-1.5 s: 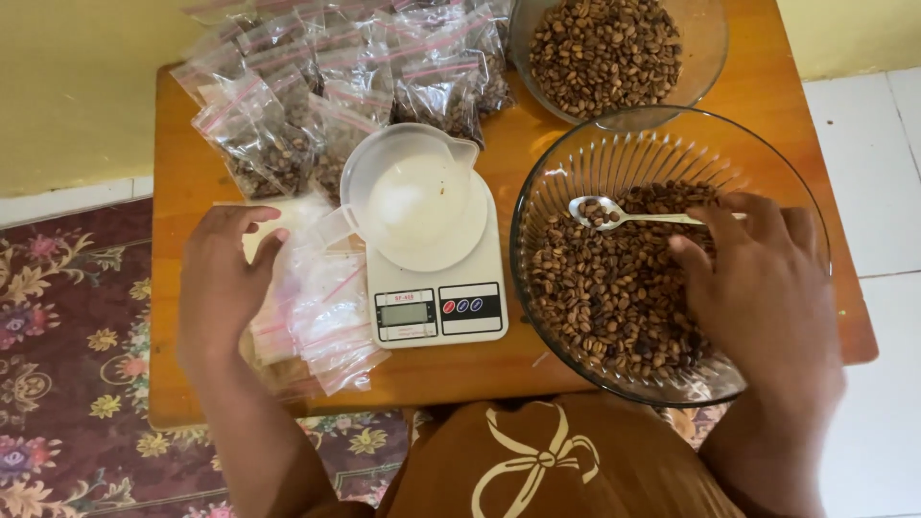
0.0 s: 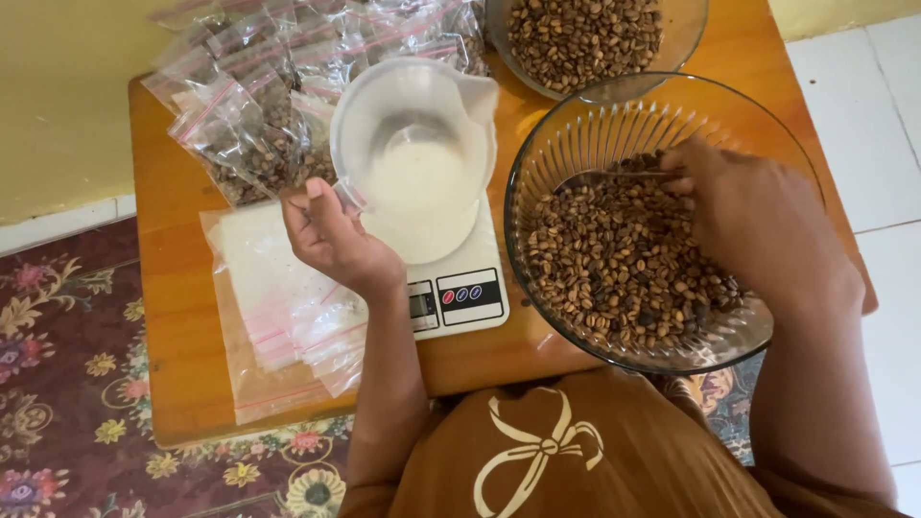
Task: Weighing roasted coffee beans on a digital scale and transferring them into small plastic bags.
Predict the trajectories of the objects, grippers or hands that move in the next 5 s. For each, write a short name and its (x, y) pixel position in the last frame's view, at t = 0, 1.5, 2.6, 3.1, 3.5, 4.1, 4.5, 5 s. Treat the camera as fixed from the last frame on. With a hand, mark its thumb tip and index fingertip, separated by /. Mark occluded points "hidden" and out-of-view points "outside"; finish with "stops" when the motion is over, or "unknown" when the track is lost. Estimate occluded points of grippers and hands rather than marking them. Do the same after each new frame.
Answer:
translucent plastic measuring cup: (413, 144) (445, 170) stops
metal spoon: (633, 174) (658, 175) (637, 191) (641, 200) (657, 176) (547, 119) (652, 157) (637, 199)
left hand: (315, 187)/(335, 224) (348, 199)/(369, 227) (347, 196)/(364, 227) stops
right hand: (718, 204)/(677, 170) (733, 176)/(753, 191) (701, 204)/(683, 193) (712, 185)/(727, 215) (734, 163)/(747, 188) (631, 122)/(633, 131) (739, 176)/(714, 161) (695, 180)/(699, 200)

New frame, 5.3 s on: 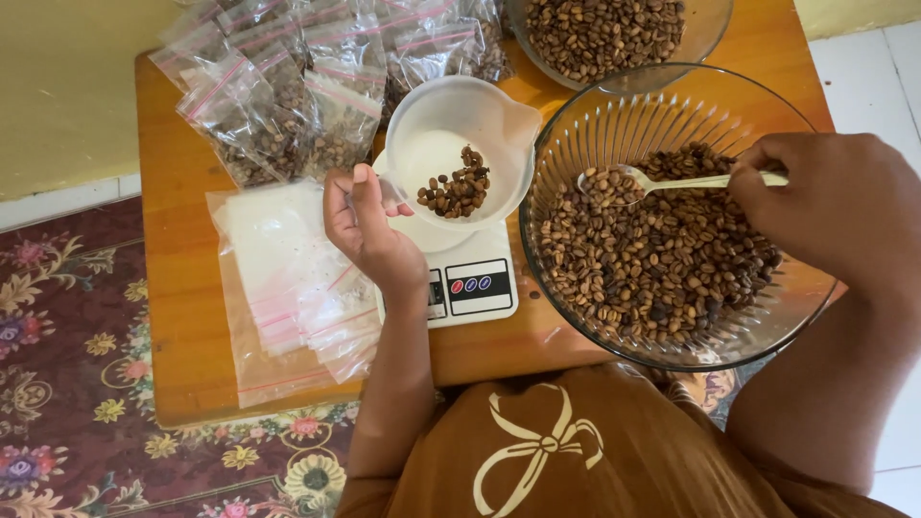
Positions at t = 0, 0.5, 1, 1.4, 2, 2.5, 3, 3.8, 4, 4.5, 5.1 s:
metal spoon: (673, 184) (609, 153) (656, 131) (649, 184) (663, 197) (634, 149) (675, 127) (659, 189) (667, 186) (688, 152) (664, 133)
right hand: (756, 177)/(749, 194) (676, 132)/(687, 153) (738, 109)/(750, 140) (705, 179)/(709, 186) (739, 183)/(739, 201) (717, 125)/(732, 140) (763, 99)/(773, 138) (717, 170)/(732, 188) (740, 173)/(737, 191) (765, 131)/(785, 161) (749, 118)/(766, 146)

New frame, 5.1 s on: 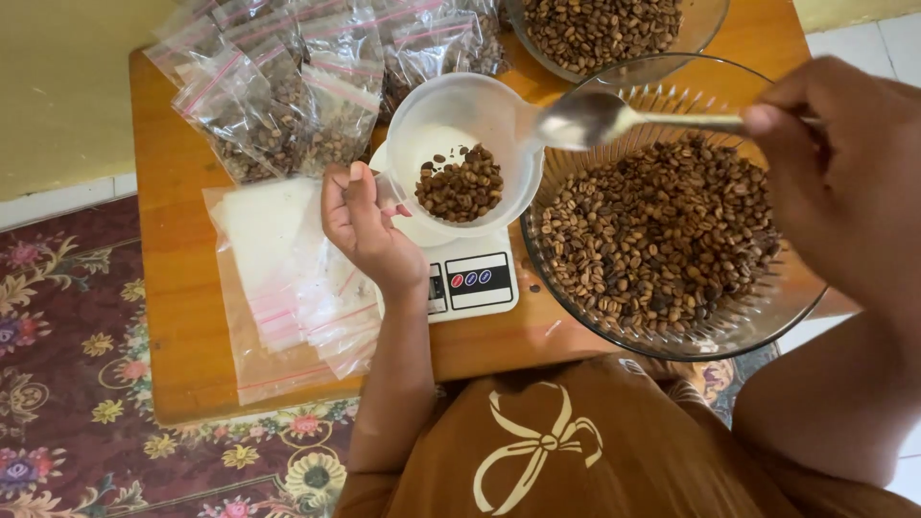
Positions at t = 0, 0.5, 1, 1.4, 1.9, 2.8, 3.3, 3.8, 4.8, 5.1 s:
translucent plastic measuring cup: (463, 152) (439, 160) (416, 157) stops
metal spoon: (662, 119) (675, 162) (652, 166) (653, 171) (654, 170) (654, 174) (662, 174) (658, 153) stops
small clear zip bag: hidden hidden hidden hidden hidden (289, 251) (239, 215) (593, 78) (650, 156) (658, 157)
left hand: (358, 171)/(371, 202) (343, 170)/(351, 194) (315, 144)/(336, 184) (218, 175)/(232, 169) (308, 148)/(345, 168) (362, 251)/(293, 235) (223, 230)/(224, 233) (560, 106)/(560, 58) (649, 180)/(621, 139) (675, 225)/(642, 170)
right hand: (746, 102)/(764, 130) (751, 152)/(753, 162) (714, 167)/(724, 148) (713, 167)/(718, 156) (689, 174)/(688, 163) (680, 182)/(681, 170) (684, 185)/(681, 174) (680, 173)/(669, 140) (670, 167)/(666, 128) (645, 189)/(664, 180)

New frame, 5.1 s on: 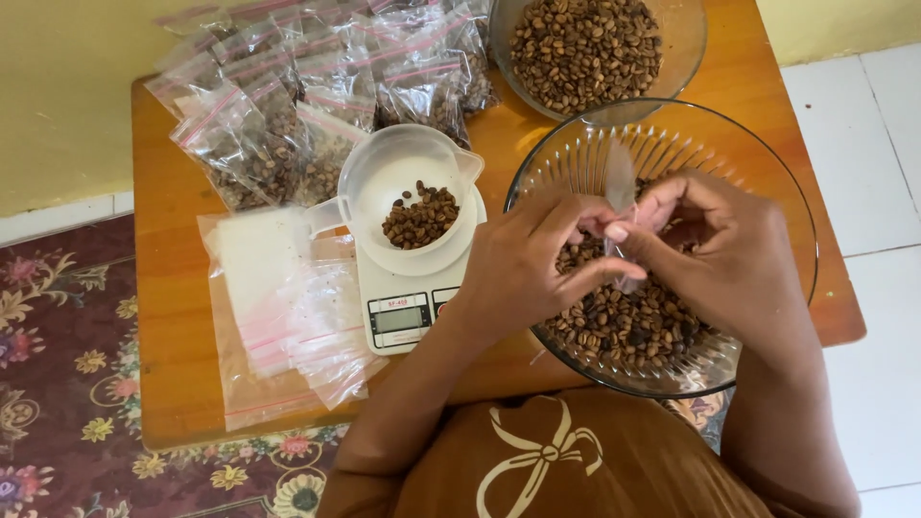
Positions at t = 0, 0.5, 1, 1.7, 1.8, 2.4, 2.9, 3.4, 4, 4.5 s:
translucent plastic measuring cup: (406, 193) (406, 193) (406, 193) (406, 193) (406, 193) (406, 193) (406, 193) (406, 193) (408, 193) (497, 184)
small clear zip bag: (620, 209) (582, 201) (611, 223) (631, 204) (627, 198) (594, 244) (599, 220) (596, 227) (608, 208) (616, 210)
left hand: (636, 273)/(606, 220) (544, 222)/(577, 240) (541, 237)/(589, 257) (579, 226)/(603, 242) (581, 227)/(603, 239) (554, 208)/(564, 194) (590, 231)/(633, 214) (563, 199)/(571, 190) (340, 206)/(349, 227) (408, 142)/(422, 157)
right hand: (610, 238)/(627, 229) (632, 224)/(666, 255) (644, 244)/(695, 261) (672, 193)/(687, 200) (670, 202)/(652, 241) (653, 229)/(648, 215) (643, 217)/(616, 188) (608, 246)/(643, 213) (617, 227)/(649, 188) (608, 240)/(632, 188)

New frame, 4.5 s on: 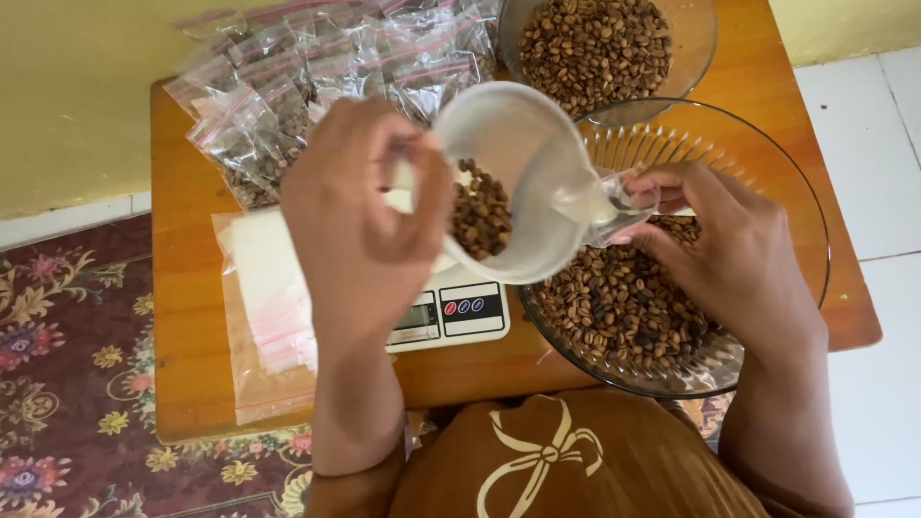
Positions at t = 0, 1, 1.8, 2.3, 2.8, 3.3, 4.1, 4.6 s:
translucent plastic measuring cup: (504, 183) (554, 68) (574, 81) (563, 88) (519, 121) (405, 204) stops
small clear zip bag: (623, 209) (615, 219) hidden hidden (619, 198) (618, 185) (645, 192) (630, 198)
left hand: (417, 140)/(430, 154) (701, 95)/(736, 99) (754, 52)/(797, 125) (739, 74)/(761, 155) (473, 81)/(466, 87) (337, 200)/(343, 213) (621, 218)/(622, 179) (600, 208)/(608, 192)
right hand: (615, 238)/(639, 187) (646, 203)/(659, 199) (681, 213)/(709, 231) (677, 211)/(711, 230) (652, 188)/(651, 187) (660, 174)/(659, 180) (680, 186)/(733, 118) (656, 186)/(652, 185)

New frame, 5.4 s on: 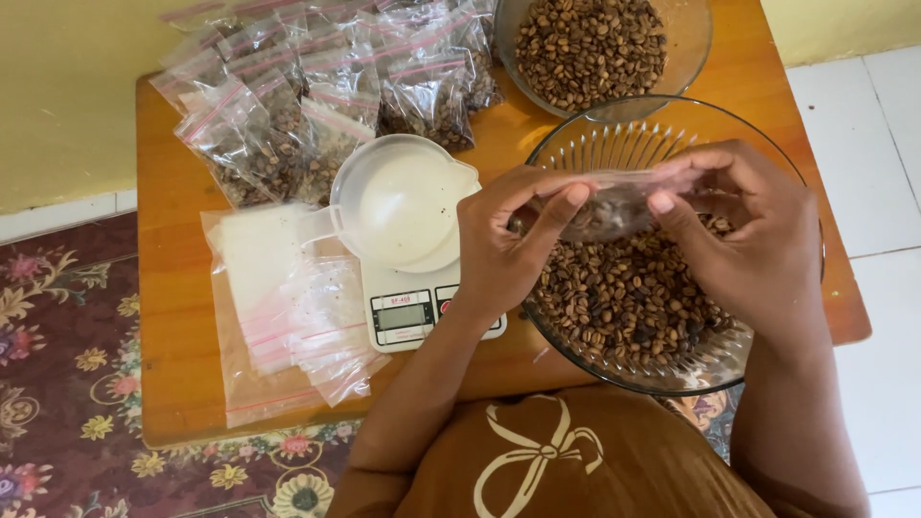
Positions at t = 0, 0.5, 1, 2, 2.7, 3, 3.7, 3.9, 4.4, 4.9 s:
small clear zip bag: (622, 204) (608, 210) (611, 228) (604, 221) (612, 218) (613, 215) (628, 215) (623, 207) (627, 204) (636, 210)
left hand: (579, 192)/(592, 182) (597, 206)/(594, 179) (585, 212)/(596, 214) (567, 204)/(585, 204) (548, 207)/(575, 200) (599, 208)/(592, 186) (603, 211)/(598, 196) (564, 206)/(590, 204) (616, 220)/(609, 176) (600, 208)/(593, 190)
right hand: (655, 192)/(665, 176) (636, 202)/(638, 198) (625, 216)/(627, 221) (626, 206)/(625, 214) (654, 183)/(645, 200) (646, 198)/(639, 209) (688, 186)/(664, 190) (672, 187)/(658, 188) (683, 183)/(687, 184) (686, 179)/(715, 151)

